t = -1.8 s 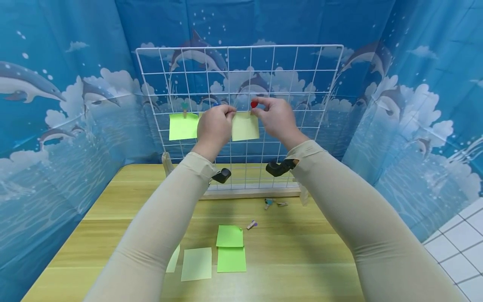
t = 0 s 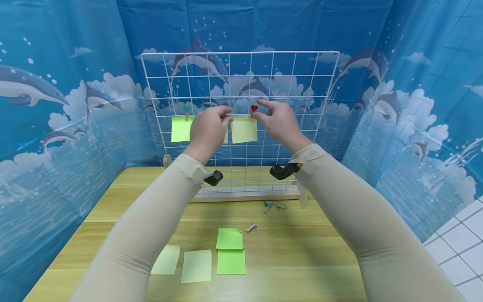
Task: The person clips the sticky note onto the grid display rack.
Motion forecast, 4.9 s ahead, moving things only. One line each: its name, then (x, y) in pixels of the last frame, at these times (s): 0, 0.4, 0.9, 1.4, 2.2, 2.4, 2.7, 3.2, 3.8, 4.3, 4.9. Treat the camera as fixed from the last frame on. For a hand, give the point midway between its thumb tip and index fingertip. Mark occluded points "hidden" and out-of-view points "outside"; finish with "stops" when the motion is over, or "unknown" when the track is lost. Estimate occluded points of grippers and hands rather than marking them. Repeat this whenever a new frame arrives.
left hand: (241, 114) (238, 119) (228, 140) (218, 155) (215, 172) (214, 175) (212, 179) (207, 186) (198, 206) (187, 225) (178, 240)
right hand: (261, 106) (266, 111) (277, 131) (281, 148) (279, 164) (279, 166) (278, 170) (276, 179) (266, 202) (259, 217) (260, 222)

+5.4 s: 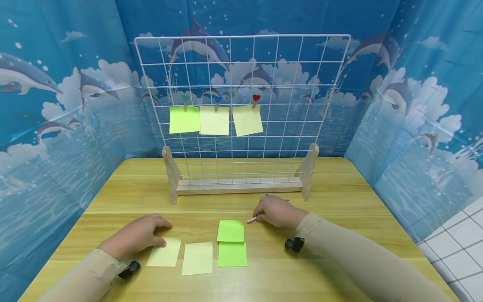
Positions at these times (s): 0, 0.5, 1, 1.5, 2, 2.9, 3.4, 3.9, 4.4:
pale yellow sticky note: (165, 253) (165, 253) (165, 253) (164, 253) (165, 253) (170, 239) (187, 211) (213, 183) (242, 158)
left hand: (177, 237) (176, 241) (174, 243) (173, 242) (174, 241) (174, 226) (190, 200) (215, 171) (241, 146)

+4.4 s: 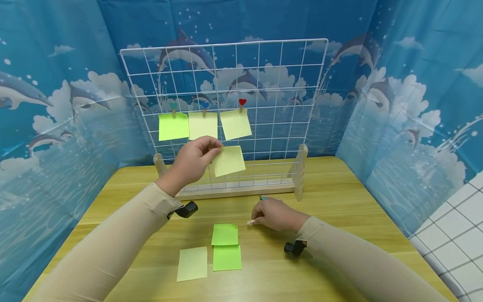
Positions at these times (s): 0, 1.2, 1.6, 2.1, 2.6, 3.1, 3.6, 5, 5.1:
pale yellow sticky note: (229, 161) (261, 125) (263, 123) (263, 122) (264, 125) (264, 125) (266, 125) (267, 120) (267, 120)
purple heart clothespin: (251, 222) (259, 211) (263, 210) (266, 207) stops
left hand: (229, 149) (261, 114) (261, 113) stops
right hand: (261, 222) (266, 213) (269, 212) (272, 210) stops

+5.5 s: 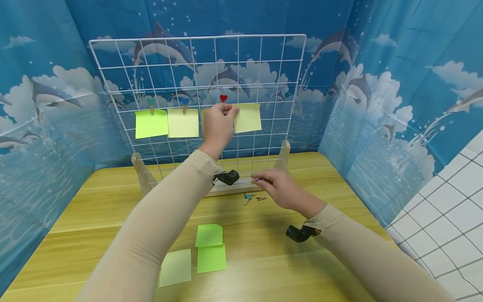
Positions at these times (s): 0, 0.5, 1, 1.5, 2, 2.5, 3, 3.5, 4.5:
purple heart clothespin: (255, 179) (257, 110) (249, 99) stops
right hand: (262, 178) (266, 110) (256, 98) stops

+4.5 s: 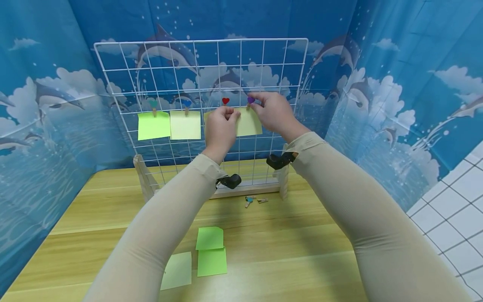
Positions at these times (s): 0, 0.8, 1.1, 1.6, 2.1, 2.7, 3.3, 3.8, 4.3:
left hand: (246, 111) (246, 111) (246, 112) (241, 117) (228, 131) (201, 158) (189, 178) (184, 191) (181, 207)
right hand: (256, 98) (256, 99) (256, 99) (257, 99) (257, 102) (259, 129) (257, 167) (258, 181) (261, 190)

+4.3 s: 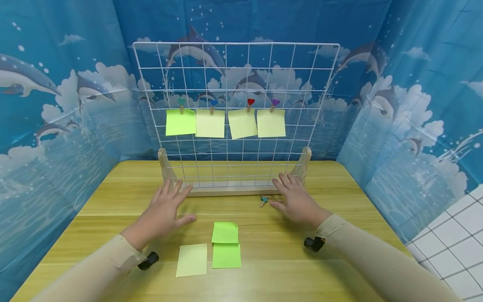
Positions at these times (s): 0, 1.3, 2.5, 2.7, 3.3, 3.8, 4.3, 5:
left hand: (202, 201) (200, 222) (197, 245) (198, 245) (197, 247) stops
right hand: (279, 191) (282, 199) (285, 206) stops

